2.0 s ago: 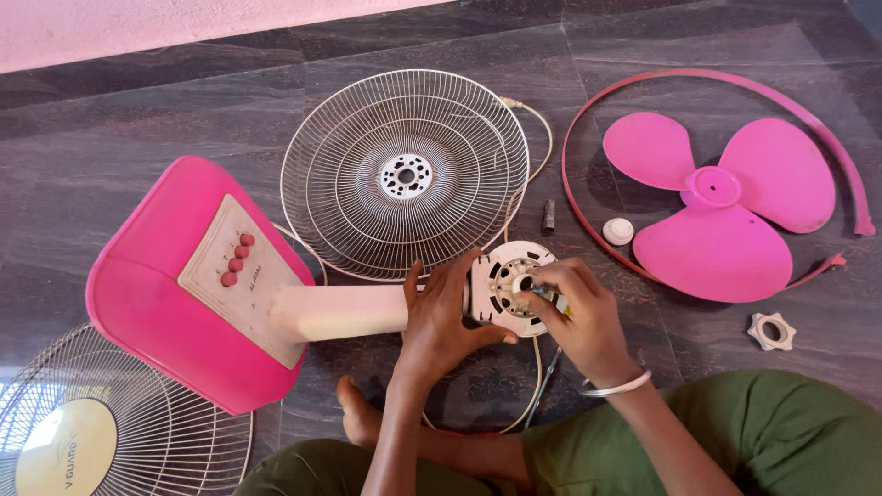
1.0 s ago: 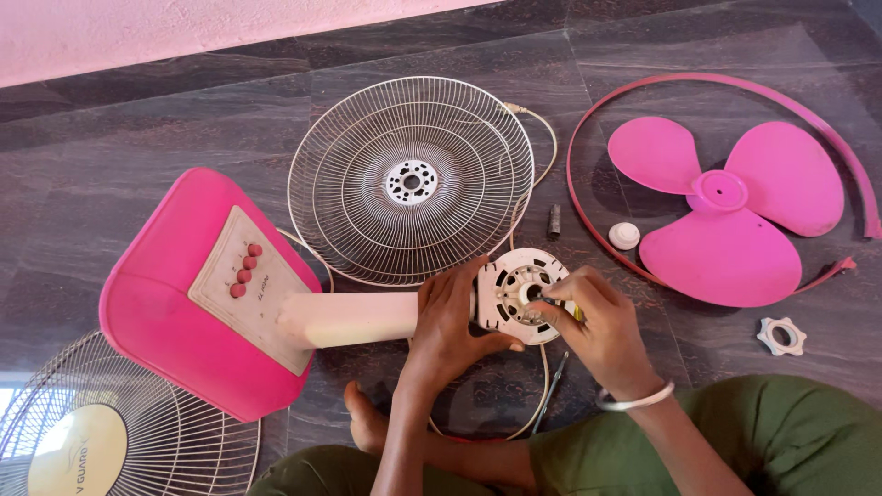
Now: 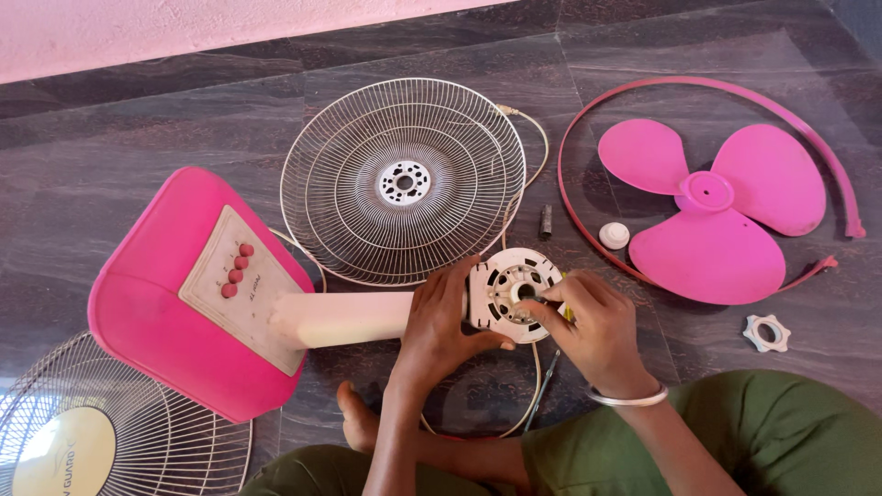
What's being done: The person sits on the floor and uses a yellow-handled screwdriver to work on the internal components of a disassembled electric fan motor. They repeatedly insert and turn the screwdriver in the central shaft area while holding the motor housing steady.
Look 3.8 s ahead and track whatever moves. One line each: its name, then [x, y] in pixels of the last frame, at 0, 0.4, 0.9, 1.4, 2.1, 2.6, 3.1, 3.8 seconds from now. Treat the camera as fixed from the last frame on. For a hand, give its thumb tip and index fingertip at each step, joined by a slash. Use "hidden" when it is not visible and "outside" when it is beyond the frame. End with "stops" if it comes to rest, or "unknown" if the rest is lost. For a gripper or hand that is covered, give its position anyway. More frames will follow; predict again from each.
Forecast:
left hand: [513, 351]/[475, 257] [513, 350]/[474, 257] [513, 350]/[475, 256] [511, 348]/[474, 256] [510, 356]/[477, 260] [528, 334]/[488, 252] [529, 317]/[516, 279] [518, 315]/[519, 281]

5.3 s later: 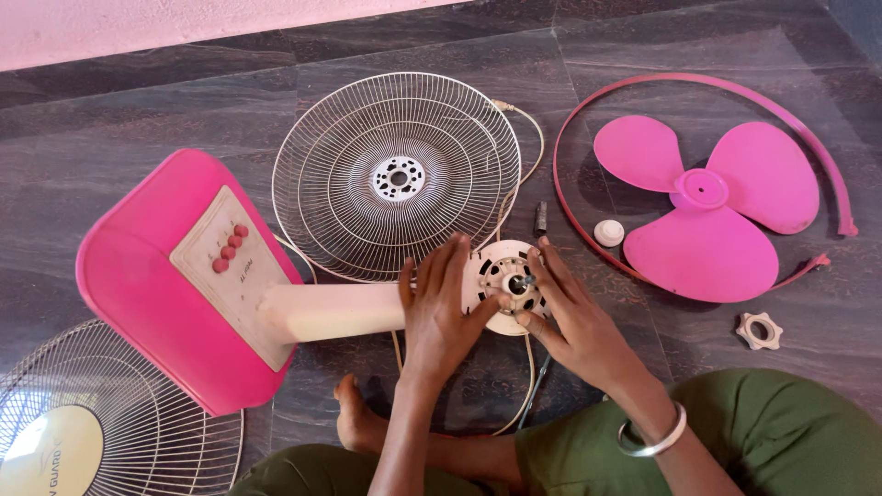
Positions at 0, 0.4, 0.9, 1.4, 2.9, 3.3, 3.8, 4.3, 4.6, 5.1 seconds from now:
left hand: [501, 299]/[462, 239] [492, 283]/[454, 240] [490, 283]/[452, 244] [490, 283]/[452, 245] [494, 286]/[456, 245] [502, 294]/[457, 247] [517, 310]/[509, 277] [517, 309]/[506, 285] [516, 308]/[506, 286] [515, 305]/[507, 296]
right hand: [518, 316]/[533, 250] [526, 357]/[526, 298] [544, 339]/[529, 304] [530, 349]/[522, 300] [516, 299]/[524, 270] [521, 295]/[521, 280] [527, 296]/[522, 278] [535, 292]/[520, 273] stops

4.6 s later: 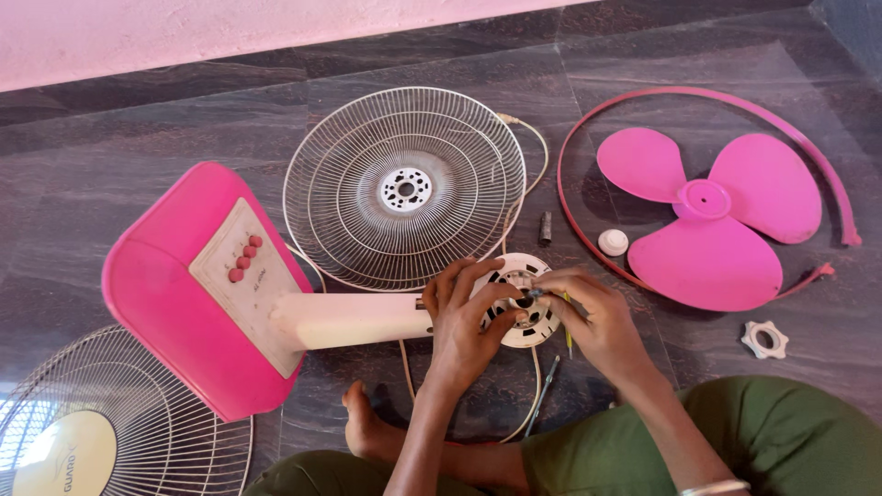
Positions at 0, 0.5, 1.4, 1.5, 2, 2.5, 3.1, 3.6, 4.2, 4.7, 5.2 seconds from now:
left hand: [525, 317]/[515, 296] [524, 314]/[516, 306] [523, 313]/[523, 281] [525, 312]/[521, 284] [525, 313]/[518, 298] [523, 315]/[517, 300] [526, 315]/[514, 270] [525, 315]/[519, 291] [527, 316]/[518, 297] [523, 317]/[513, 284] [527, 317]/[513, 277]
right hand: [546, 302]/[537, 284] [544, 303]/[534, 285] [534, 305]/[532, 289] [536, 305]/[534, 284] [540, 301]/[535, 280] [529, 310]/[530, 287] [529, 309]/[532, 286] [538, 310]/[533, 285] [541, 305]/[541, 288] [533, 314]/[533, 288] [535, 312]/[532, 287]

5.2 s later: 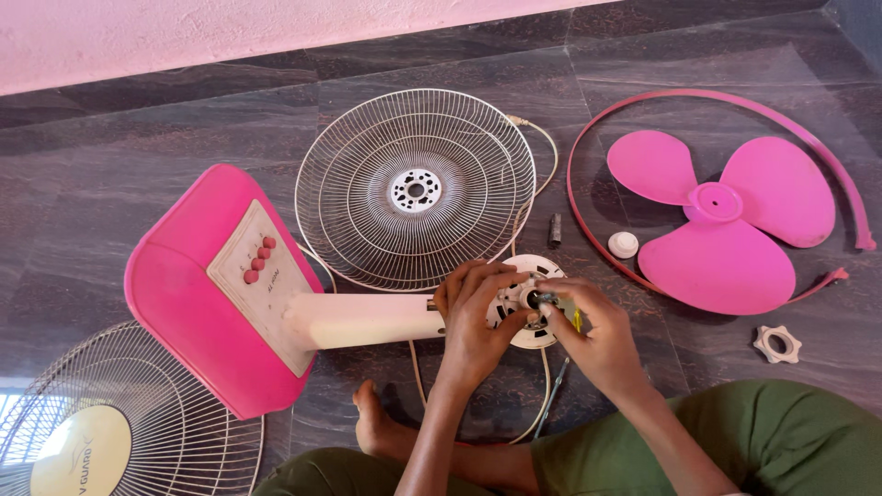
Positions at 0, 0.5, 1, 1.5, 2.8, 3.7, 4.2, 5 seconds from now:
left hand: [536, 317]/[523, 277] [535, 318]/[528, 299] [535, 317]/[528, 302] [536, 318]/[516, 271] [537, 318]/[531, 303] [537, 320]/[531, 281] [538, 319]/[531, 287] [537, 320]/[528, 299]

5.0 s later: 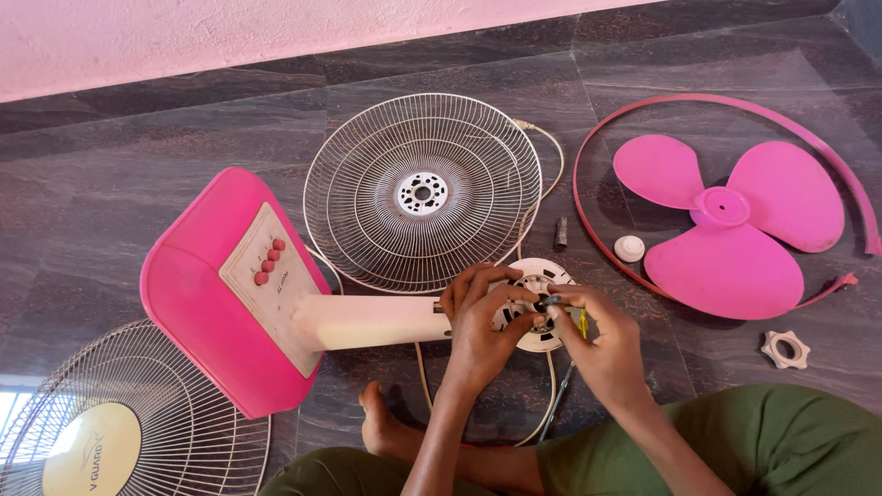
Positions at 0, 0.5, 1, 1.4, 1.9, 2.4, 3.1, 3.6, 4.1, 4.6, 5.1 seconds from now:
left hand: [543, 321]/[533, 300] [543, 318]/[534, 308] [543, 318]/[522, 283] [544, 321]/[534, 298] [543, 319]/[536, 304] [541, 320]/[526, 297] [542, 318]/[532, 281] [543, 318]/[535, 298] [544, 317]/[536, 301] [544, 319]/[527, 280] [545, 320]/[543, 286]

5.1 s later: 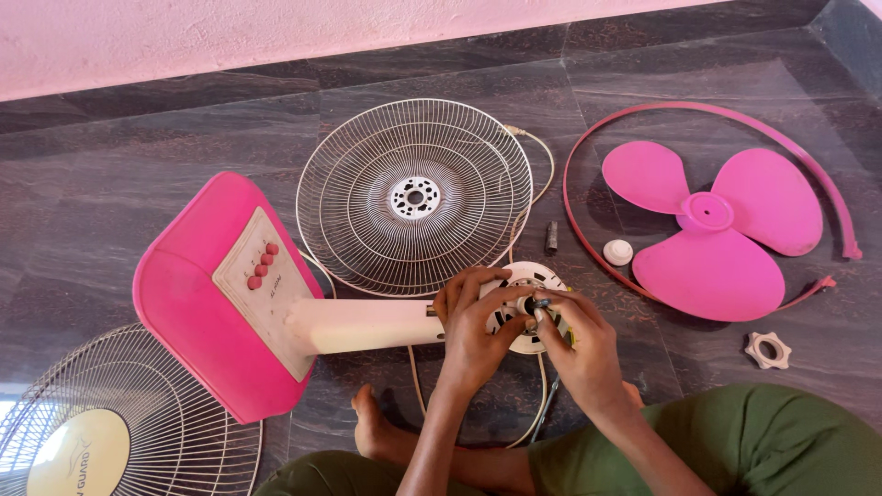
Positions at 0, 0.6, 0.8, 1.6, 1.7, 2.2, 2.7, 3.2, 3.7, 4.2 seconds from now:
left hand: [534, 323]/[531, 289] [535, 323]/[530, 299] [538, 324]/[528, 300] [536, 323]/[526, 313] [537, 322]/[527, 314] [538, 324]/[528, 315] [536, 320]/[520, 288] [537, 321]/[522, 290] [536, 320]/[527, 302] [535, 319]/[519, 296]

